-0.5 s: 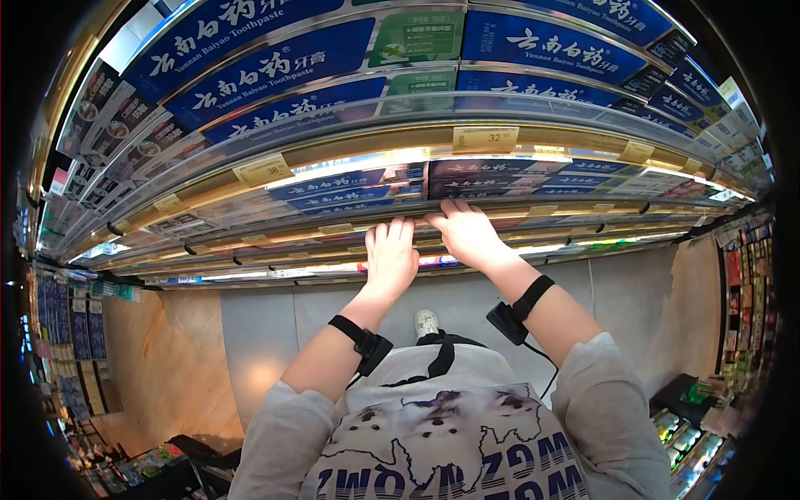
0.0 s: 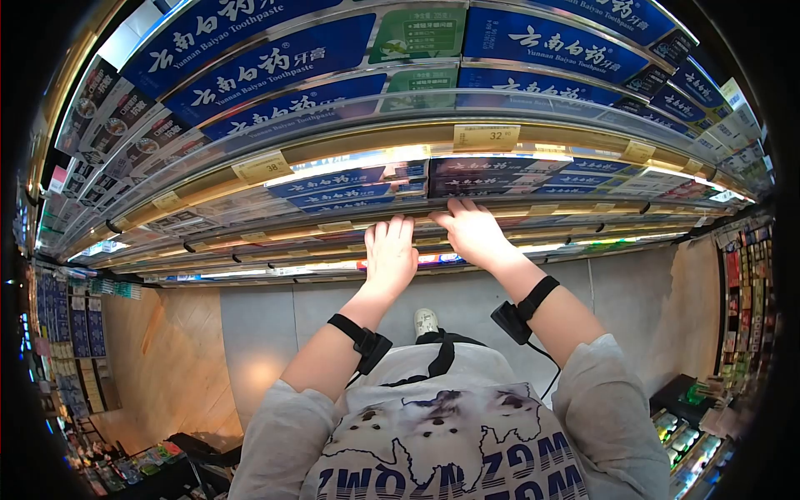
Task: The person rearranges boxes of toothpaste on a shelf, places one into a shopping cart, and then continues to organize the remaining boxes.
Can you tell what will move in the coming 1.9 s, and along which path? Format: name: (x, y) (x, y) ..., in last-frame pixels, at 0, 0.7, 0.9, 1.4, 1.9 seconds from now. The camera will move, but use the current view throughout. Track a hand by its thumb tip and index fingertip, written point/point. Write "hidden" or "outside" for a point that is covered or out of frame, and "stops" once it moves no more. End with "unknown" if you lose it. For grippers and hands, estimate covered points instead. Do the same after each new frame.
right hand: (452, 229)/(437, 217) (491, 229)/(479, 214) (495, 232)/(482, 214) (500, 257)/(492, 237) (523, 304)/(520, 287)

